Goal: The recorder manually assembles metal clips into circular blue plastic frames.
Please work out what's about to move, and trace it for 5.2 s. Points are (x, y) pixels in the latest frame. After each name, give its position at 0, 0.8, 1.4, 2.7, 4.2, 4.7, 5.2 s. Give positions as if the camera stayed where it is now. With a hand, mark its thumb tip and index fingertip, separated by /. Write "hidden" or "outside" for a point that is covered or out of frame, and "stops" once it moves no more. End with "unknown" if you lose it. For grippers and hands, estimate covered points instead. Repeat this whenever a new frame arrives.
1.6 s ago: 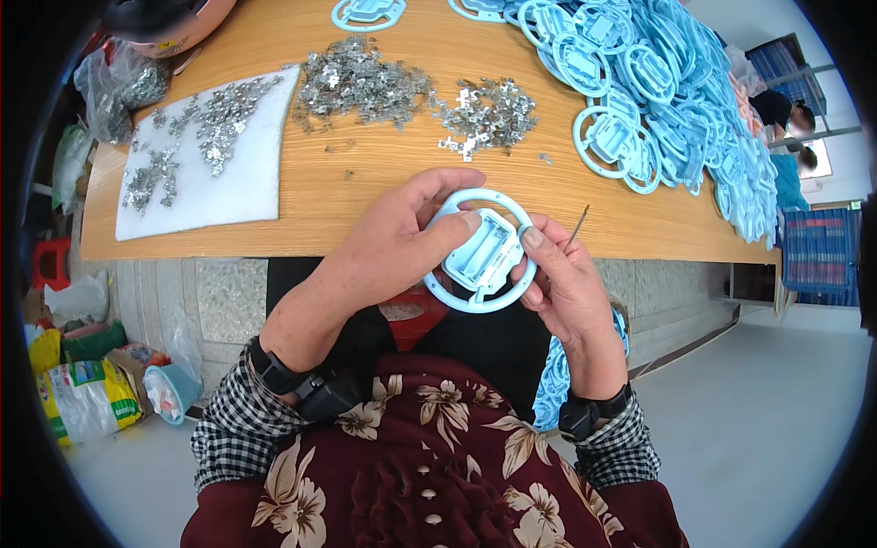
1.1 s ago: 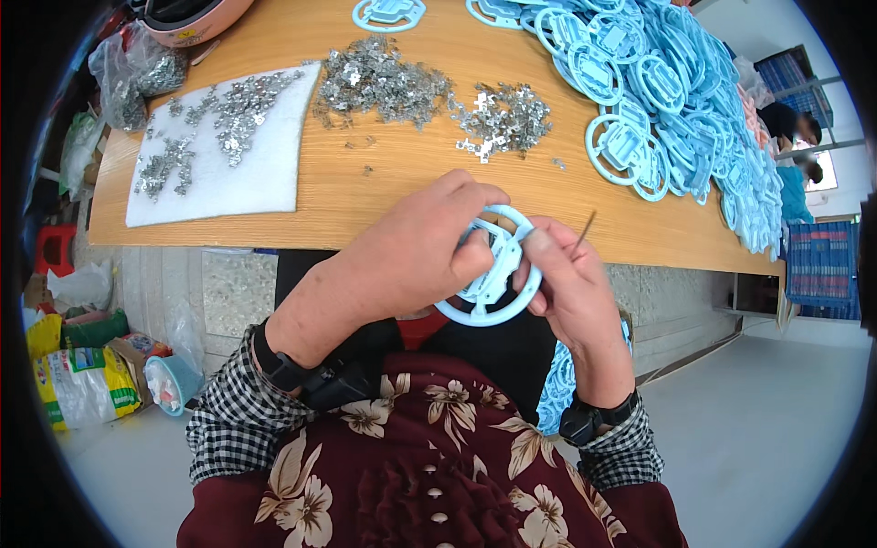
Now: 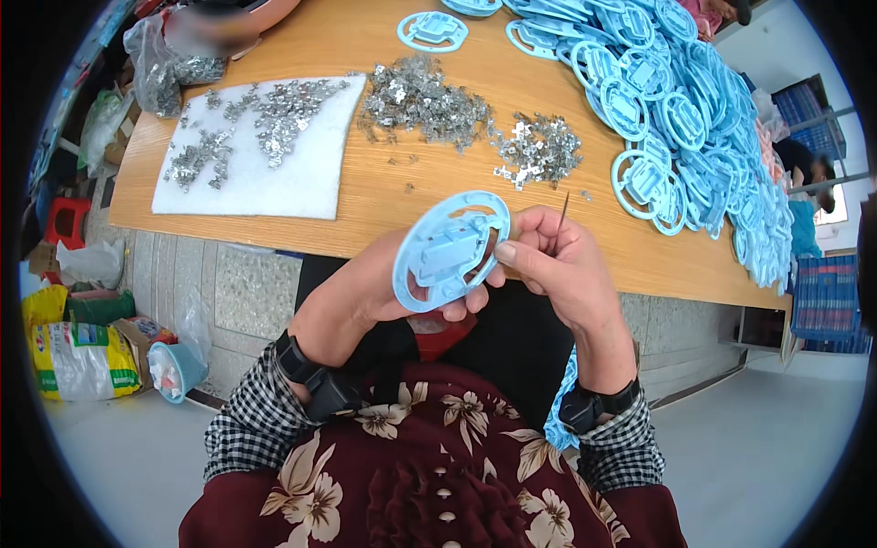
light blue circular plastic frame: (451, 251) (501, 264) (471, 256) (477, 242) stops
thin metal pick tool: (560, 223) (582, 277) (591, 199) (595, 205) (515, 221) (528, 225) (530, 225)
small metal clip: (585, 195) (585, 195) hidden (539, 211) hidden hidden hidden
left hand: (465, 226)/(497, 256) (498, 227)/(500, 209) (478, 208)/(490, 208) (470, 196)/(490, 189) (480, 219)/(474, 199) stops
right hand: (503, 244)/(506, 232) (535, 277)/(519, 273) (578, 200)/(587, 197) (547, 223)/(543, 221) (519, 232)/(521, 214) (533, 242)/(531, 221) (535, 245)/(520, 218)

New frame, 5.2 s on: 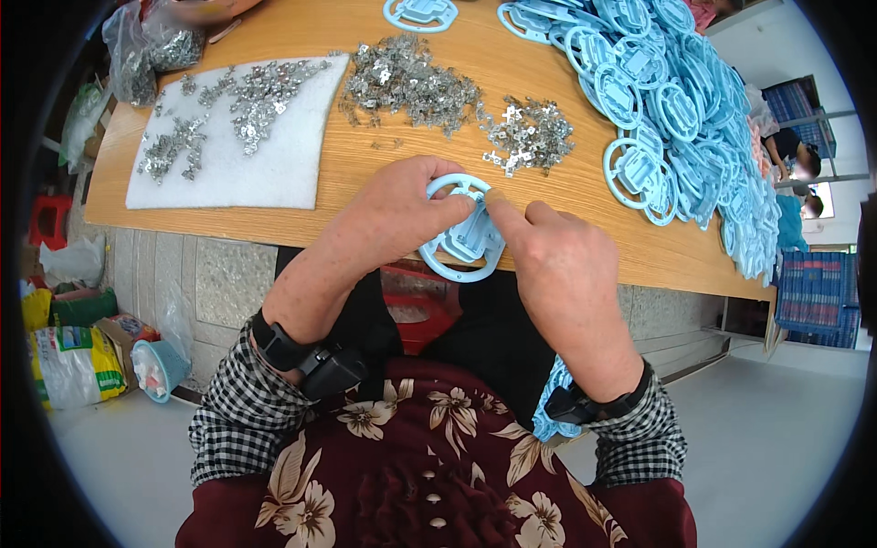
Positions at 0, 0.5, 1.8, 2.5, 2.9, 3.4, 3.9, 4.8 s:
light blue circular plastic frame: (462, 227) (474, 261) (501, 217) (382, 289) (380, 274) (424, 276) (422, 261) (427, 243)
thin metal pick tool: (522, 214) (525, 214) hidden (429, 156) (439, 179) (487, 166) (515, 175) (456, 206)
small metal clip: hidden hidden (391, 174) (391, 174) (413, 208) (449, 213) (473, 203) hidden
left hand: (466, 207)/(462, 185) (467, 232)/(474, 189) (470, 211)/(490, 190) (387, 255)/(396, 235) (396, 221)/(397, 234) (443, 217)/(447, 236) (424, 200)/(440, 211) (405, 188)/(426, 180)
right hand: (526, 235)/(511, 206) (527, 230)/(508, 224) (511, 280)/(521, 257) (420, 176)/(429, 161) (438, 209)/(448, 202) (472, 198)/(467, 212) (491, 210)/(490, 208) (461, 223)/(466, 216)

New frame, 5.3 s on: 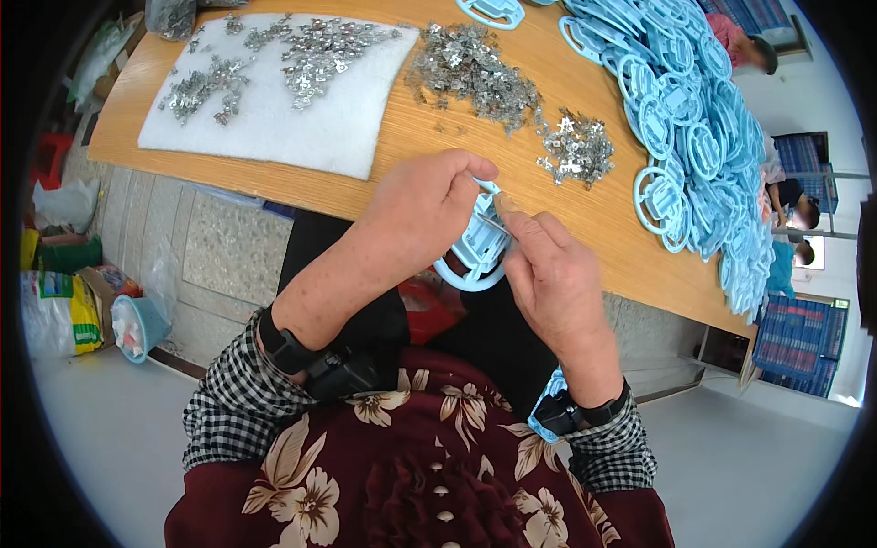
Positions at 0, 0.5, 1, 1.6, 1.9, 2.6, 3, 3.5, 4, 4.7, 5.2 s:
light blue circular plastic frame: (471, 236) (469, 233) (470, 232) (478, 221) (483, 217) (443, 226) (410, 242) (386, 261) (355, 266) (379, 227) (428, 215)
thin metal pick tool: (496, 225) (522, 202) (495, 213) (530, 187) (550, 190) (573, 149) (581, 147) (554, 133) (351, 71) (460, 144) (461, 182)
left hand: (462, 173)/(478, 174) (459, 174)/(476, 167) (463, 178)/(479, 168) (467, 174)/(481, 150) (467, 184)/(477, 152) (422, 174)/(451, 162) (396, 183)/(427, 178) (382, 203)/(408, 195) (349, 205)/(377, 201) (349, 158)/(383, 152) (403, 159)/(423, 147)
right hand: (511, 248)/(504, 218) (509, 231)/(519, 209) (504, 224)/(514, 216) (503, 212)/(516, 212) (511, 208)/(524, 204) (569, 160)/(577, 163) (578, 161)/(577, 149) (553, 148)/(554, 149) (346, 95)/(358, 77) (423, 190)/(425, 189) (463, 198)/(461, 178)

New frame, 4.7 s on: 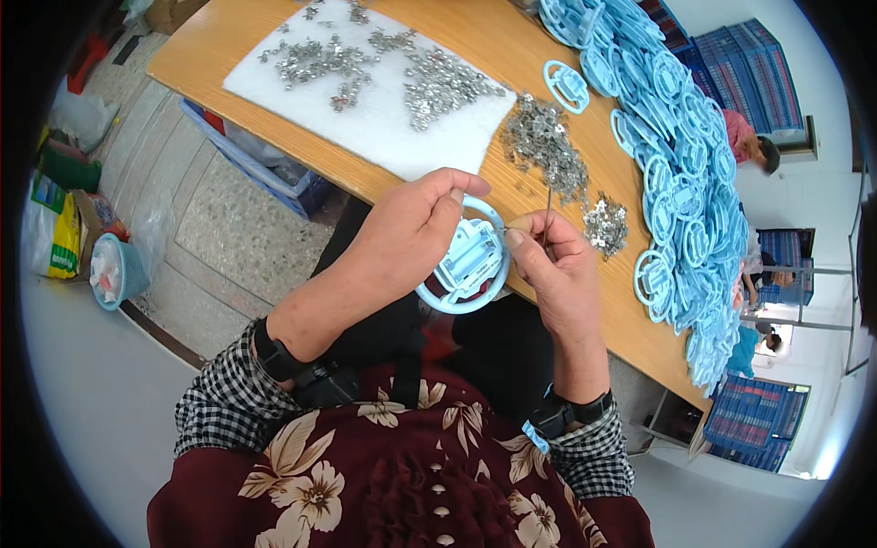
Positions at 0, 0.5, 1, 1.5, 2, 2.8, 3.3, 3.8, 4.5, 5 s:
light blue circular plastic frame: (462, 255) (493, 254) (495, 257) (495, 259) (497, 262) (495, 256) (497, 257) (516, 284) (536, 268) (543, 283)
thin metal pick tool: (548, 210) (526, 235) (545, 233) (526, 244) (525, 246) (528, 239) (524, 237) (568, 253) (602, 276) (596, 272)
left hand: (457, 191)/(477, 194) (490, 204)/(499, 197) (492, 206)/(500, 200) (493, 207)/(498, 202) (495, 208)/(498, 205) (488, 202)/(489, 196) (490, 207)/(491, 198) (508, 232)/(521, 227) (556, 266)/(565, 262) (562, 293)/(573, 279)
right hand: (512, 236)/(509, 235) (523, 248)/(527, 232) (543, 254)/(547, 233) (540, 271)/(536, 250) (542, 273)/(537, 253) (541, 246)/(532, 232) (537, 242)/(535, 236) (569, 267)/(547, 277) (586, 280)/(585, 261) (585, 284)/(569, 269)

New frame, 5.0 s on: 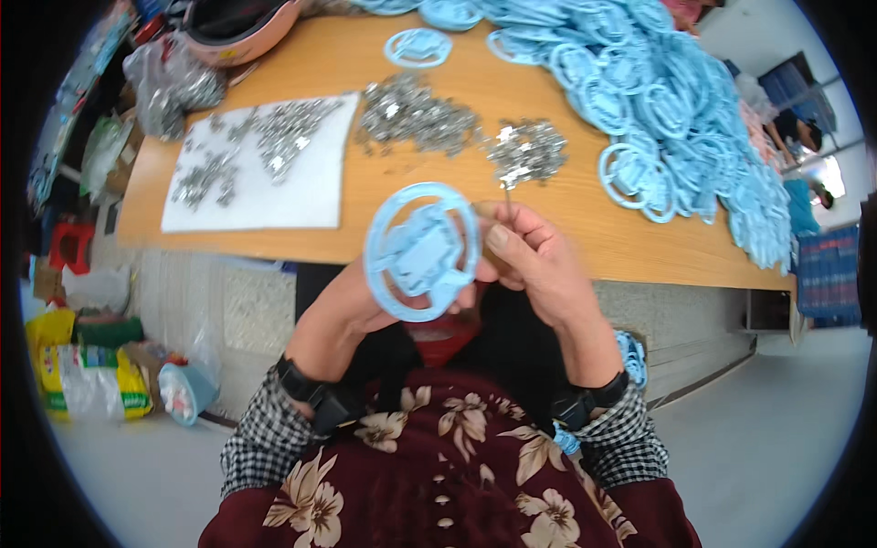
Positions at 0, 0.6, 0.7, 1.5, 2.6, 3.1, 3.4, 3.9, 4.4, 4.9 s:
light blue circular plastic frame: (422, 252) (393, 226) (389, 226) (414, 231) (420, 243) (531, 266) (548, 293) (628, 336) (647, 421) (628, 410)
thin metal pick tool: (508, 205) (507, 223) (507, 224) (505, 243) (519, 221) (599, 249) (607, 280) hidden hidden hidden
left hand: (437, 254)/(473, 228) (405, 211)/(428, 201) (402, 214)/(426, 203) (422, 219)/(452, 211) (419, 224)/(477, 213) (488, 235)/(517, 245) (532, 297)/(542, 271) (545, 312)/(551, 291) (536, 310)/(541, 298) (524, 311)/(528, 298)
right hand: (496, 225)/(480, 218) (767, 154)/(769, 160) (770, 155)/(771, 161) (511, 259)/(503, 256) (502, 242)/(485, 238) (576, 260)/(562, 266) (590, 291)/(576, 298) (651, 347)/(643, 353) (656, 423)/(654, 430) (622, 421)/(629, 419)

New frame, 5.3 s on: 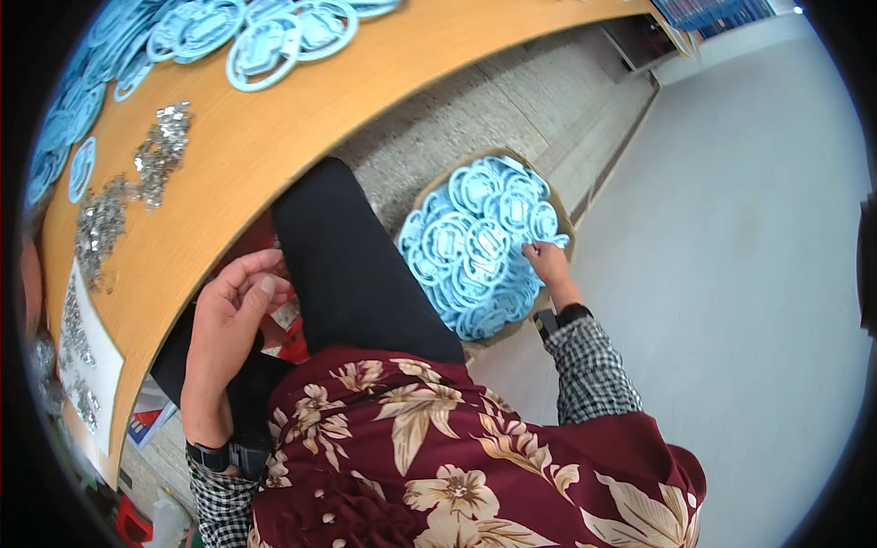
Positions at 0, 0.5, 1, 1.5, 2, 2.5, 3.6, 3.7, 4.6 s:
light blue circular plastic frame: (82, 170) (82, 170) (90, 165) (72, 174) (213, 197) (175, 314) (150, 348) (151, 348) (123, 309)
thin metal pick tool: hidden hidden hidden hidden (292, 130) hidden (123, 231) (123, 232) (145, 221)
small metal clip: hidden hidden hidden hidden hidden hidden (128, 284) (130, 284) (156, 276)
left hand: (276, 282)/(284, 259) (147, 210)/(148, 190) (104, 155)/(88, 154) (82, 158)/(65, 153) (230, 208)/(175, 144) (148, 275)/(160, 252) (126, 302)/(146, 300) (128, 302)/(148, 301) (102, 303)/(101, 271)
right hand: (528, 246)/(534, 250) (369, 170)/(382, 175) (238, 195)/(252, 190) (236, 195)/(251, 191) (243, 155)/(237, 158) (167, 229)/(166, 220) (128, 281)/(133, 273) (128, 281)/(134, 273) (152, 268)/(155, 264)

